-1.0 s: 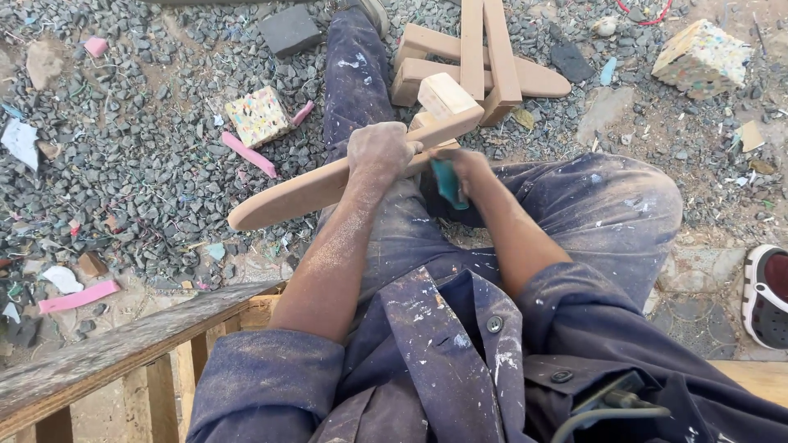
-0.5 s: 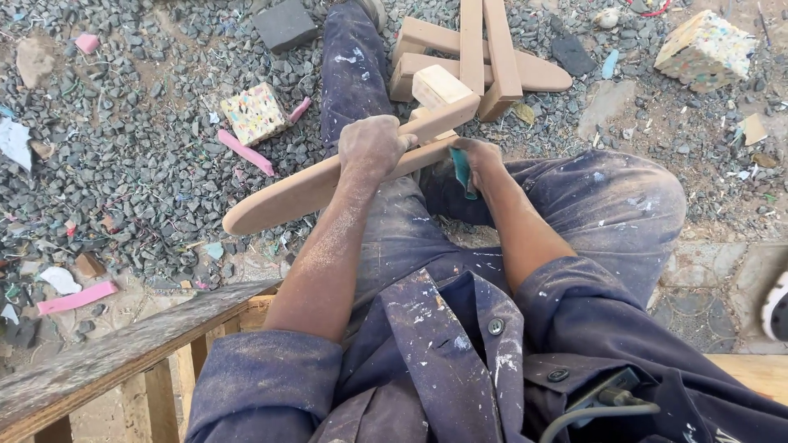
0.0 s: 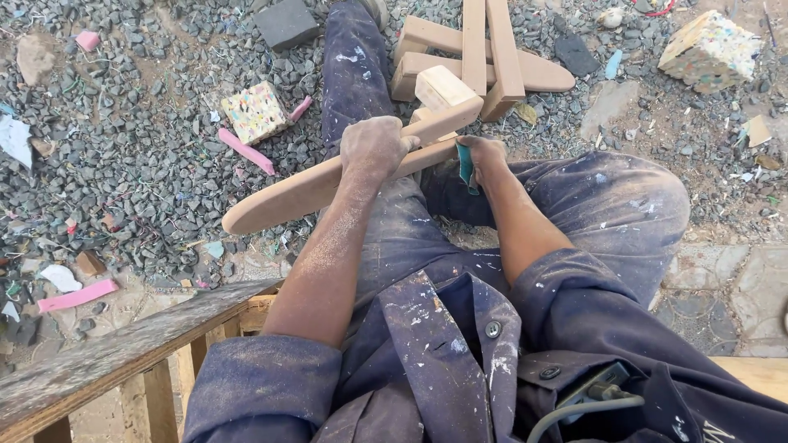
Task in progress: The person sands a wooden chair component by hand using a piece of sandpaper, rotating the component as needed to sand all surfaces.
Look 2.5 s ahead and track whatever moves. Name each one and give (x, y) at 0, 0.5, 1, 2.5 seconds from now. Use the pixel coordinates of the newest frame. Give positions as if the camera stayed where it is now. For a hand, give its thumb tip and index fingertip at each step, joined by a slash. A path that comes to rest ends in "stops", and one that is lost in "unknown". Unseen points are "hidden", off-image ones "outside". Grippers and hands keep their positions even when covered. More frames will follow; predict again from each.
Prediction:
teal sandpaper piece: (465, 166) (457, 172) stops
right hand: (460, 138)/(473, 144) (447, 143)/(459, 146) (458, 142)/(461, 152) (442, 149)/(448, 157)

